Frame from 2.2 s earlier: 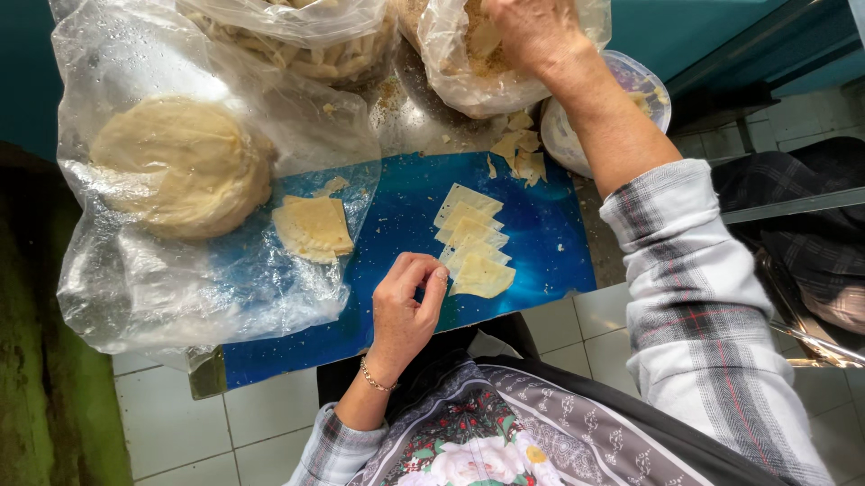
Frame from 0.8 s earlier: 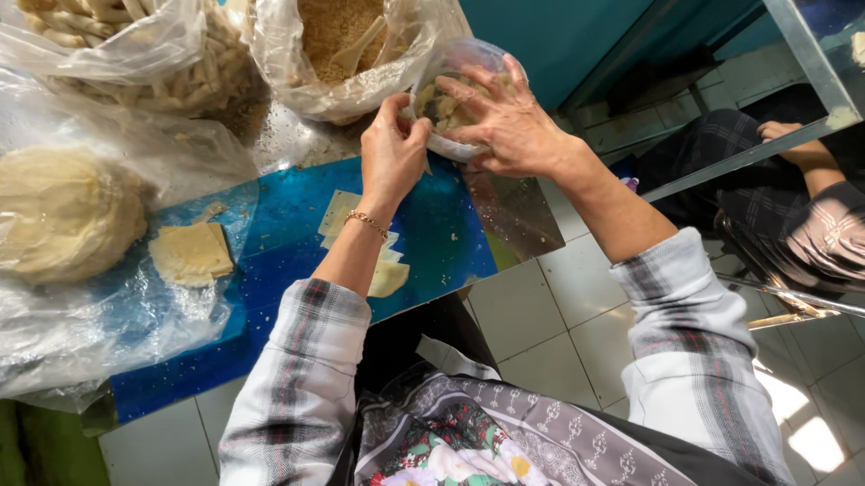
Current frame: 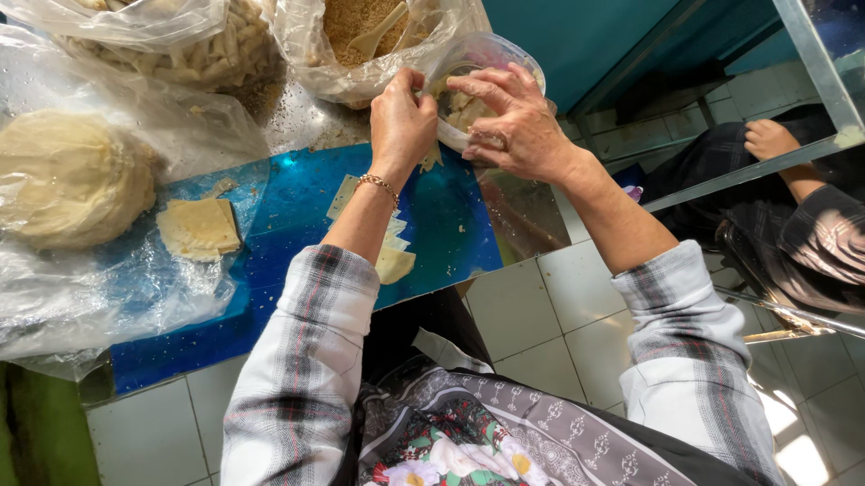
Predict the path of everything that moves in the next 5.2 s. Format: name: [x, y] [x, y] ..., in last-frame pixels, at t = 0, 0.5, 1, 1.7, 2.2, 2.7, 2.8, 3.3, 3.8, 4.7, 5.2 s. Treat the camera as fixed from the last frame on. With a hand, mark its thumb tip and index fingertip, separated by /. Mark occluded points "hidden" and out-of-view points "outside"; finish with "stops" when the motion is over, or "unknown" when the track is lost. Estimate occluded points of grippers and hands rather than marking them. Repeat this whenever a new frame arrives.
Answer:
left hand: [424, 94]/[422, 83] [404, 183]/[403, 176] [384, 292]/[382, 268] [375, 273]/[372, 250] [361, 247]/[364, 207] [371, 242]/[366, 205] [379, 252]/[365, 206] [389, 267]/[363, 210] [387, 264]/[361, 207] [382, 260]/[361, 212] [366, 282]/[360, 256]
right hand: [467, 159]/[480, 143] [480, 181]/[460, 171] [420, 243]/[375, 234] [433, 200]/[374, 210] [423, 190]/[371, 188] [421, 196]/[384, 183] [425, 235]/[390, 226] [421, 214]/[377, 199] [452, 164]/[425, 145] [524, 178]/[529, 139] [405, 37]/[410, 17]

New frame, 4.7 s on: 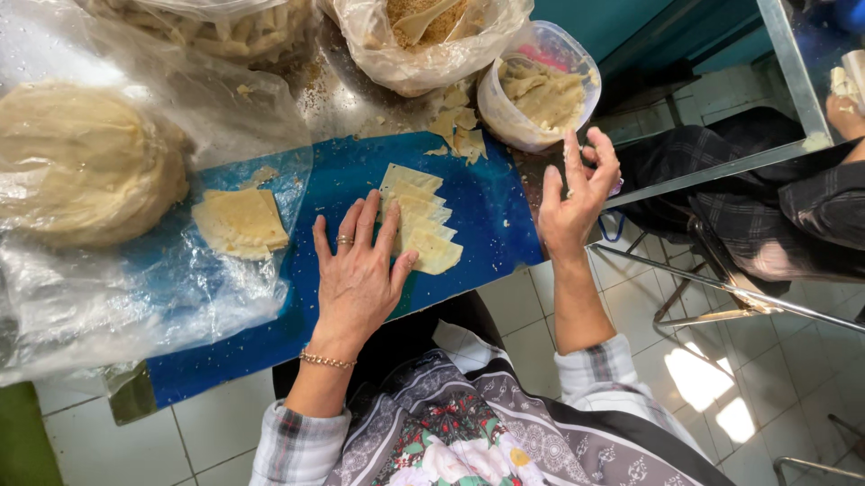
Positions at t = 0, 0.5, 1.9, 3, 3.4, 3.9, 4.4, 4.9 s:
small pale plastic spoon: [422, 22] [417, 23] [441, 244] [413, 41] hidden hidden hidden hidden
thin square pastry wrapper: [434, 252] [434, 252] [434, 252] [434, 252] [429, 256] [429, 263] [426, 258] [428, 274]
left hand: [413, 253]/[392, 203] [398, 277]/[394, 250] [412, 276]/[426, 247] [404, 272]/[390, 268] [407, 269]/[396, 269] [424, 281]/[420, 267] [406, 285]/[416, 260] [421, 295]/[420, 285]
right hand: [550, 173]/[561, 134] [432, 18]/outside [461, 236]/[456, 228] [456, 77]/[457, 63] [453, 254]/[464, 246] [439, 282]/[437, 262] [432, 285]/[427, 263] [432, 286]/[437, 280]

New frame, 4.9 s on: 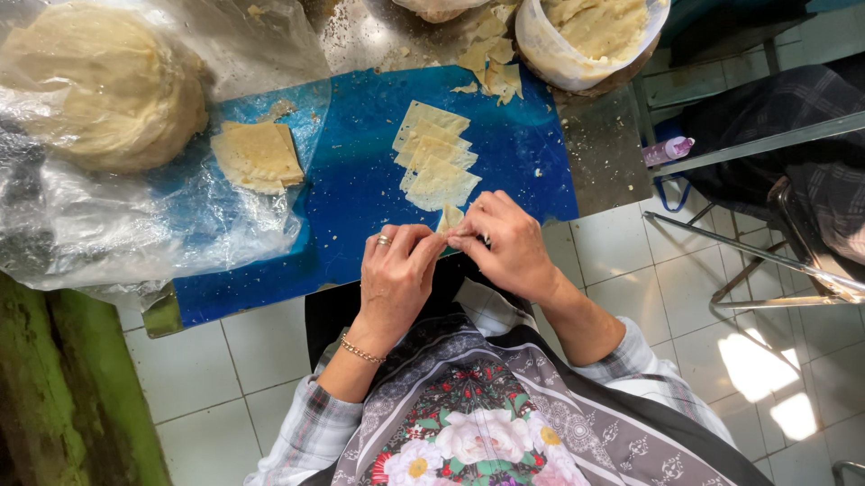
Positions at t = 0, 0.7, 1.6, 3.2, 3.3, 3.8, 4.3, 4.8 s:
thin square pastry wrapper: [450, 224] [451, 234] [452, 233] [462, 230] [462, 229] [387, 145] hidden hidden
left hand: [442, 245]/[442, 235] [447, 260]/[449, 249] [449, 248]/[447, 243] [441, 244]/[453, 225] [442, 244]/[452, 224] [392, 204]/[391, 181] [437, 230]/[429, 200] [418, 226]/[409, 203]
right hand: [456, 238]/[461, 233] [463, 246]/[461, 239] [458, 241]/[464, 236] [471, 236]/[467, 216] [469, 238]/[467, 218] [427, 138]/[412, 133] outside [602, 1]/outside

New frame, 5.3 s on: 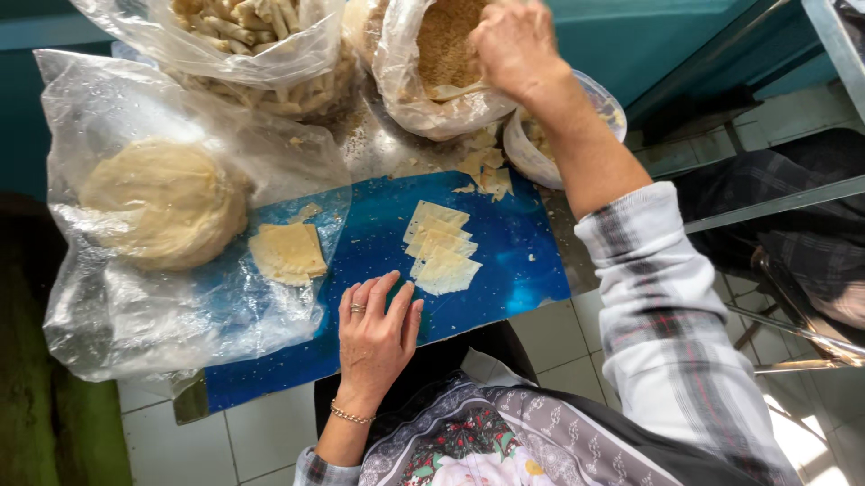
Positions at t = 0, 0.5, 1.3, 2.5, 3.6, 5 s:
small pale plastic spoon: [451, 92] [451, 92] [443, 64] [459, 266] hidden [446, 89]
left hand: [418, 303]/[408, 286] [417, 309]/[409, 294] [431, 311]/[426, 290] [439, 292]/[443, 266] [429, 281]/[418, 282] [432, 275]/[432, 266]
right hand: [478, 55]/[484, 50] [569, 60]/[570, 52] [472, 64]/[468, 57] [475, 259]/[466, 250] [452, 56]/[446, 62] [461, 282]/[451, 271]

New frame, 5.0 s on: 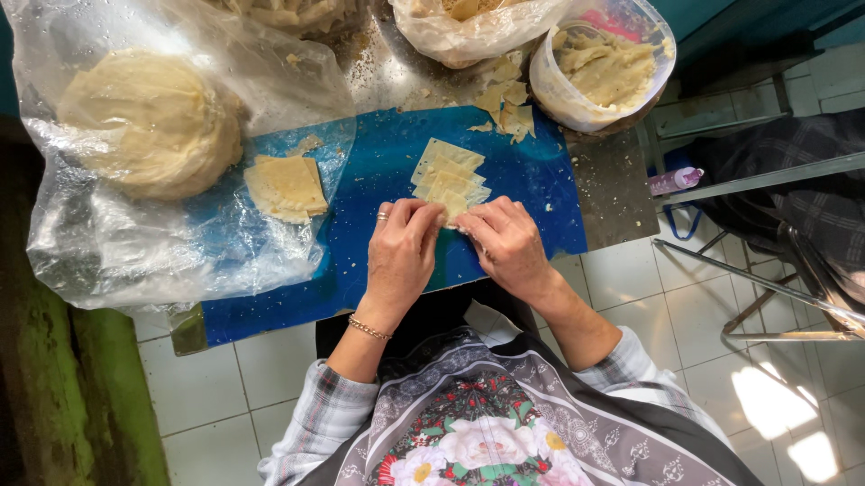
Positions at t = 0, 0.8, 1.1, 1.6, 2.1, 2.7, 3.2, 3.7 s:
small pale plastic spoon: [466, 8] [466, 8] [466, 8] [466, 8] [466, 8] [466, 8] [466, 8] outside
thin square pastry wrapper: [450, 220] [466, 252] [467, 254] [465, 253] [470, 252] [470, 248] [464, 150] hidden
left hand: [440, 222]/[440, 212] [454, 265]/[450, 262] [460, 274]/[457, 269] [465, 272]/[462, 264] [464, 260]/[460, 260] [456, 259]/[460, 246] [456, 239]/[453, 221] [444, 228]/[439, 220]
right hand: [469, 231]/[460, 218] [476, 278]/[470, 266] [472, 270]/[480, 267] [476, 259]/[476, 253] [481, 268]/[486, 251] [486, 259]/[478, 247] [483, 158]/[478, 149] outside

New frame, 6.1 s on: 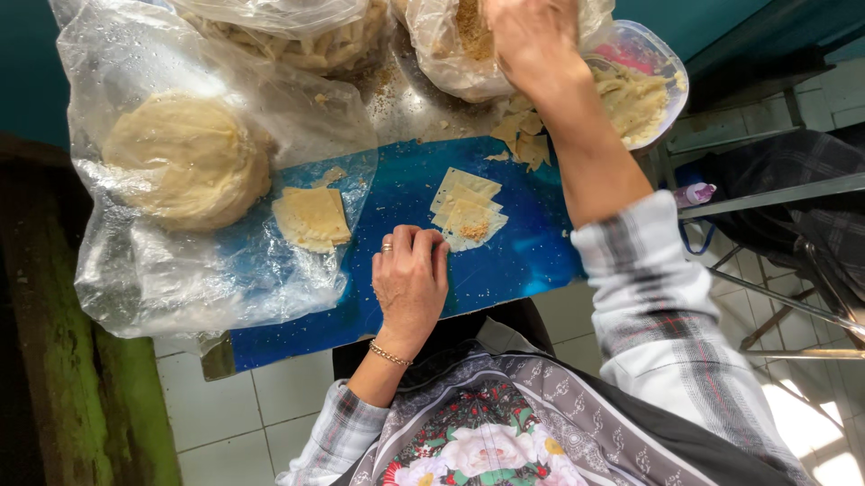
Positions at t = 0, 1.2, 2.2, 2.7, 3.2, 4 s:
thin square pastry wrapper: [470, 228] [466, 232] [468, 235] [466, 222] [477, 255] [475, 261]
left hand: [445, 244]/[437, 241] [453, 237]/[451, 228] [456, 236]/[452, 234] [439, 227]/[442, 220] [474, 279]/[473, 270] [474, 278]/[470, 275]
right hand: [504, 12]/[492, 10] [478, 249]/[473, 231] [478, 246]/[469, 231] [479, 226]/[479, 219] [482, 270]/[487, 264] [485, 273]/[492, 267]

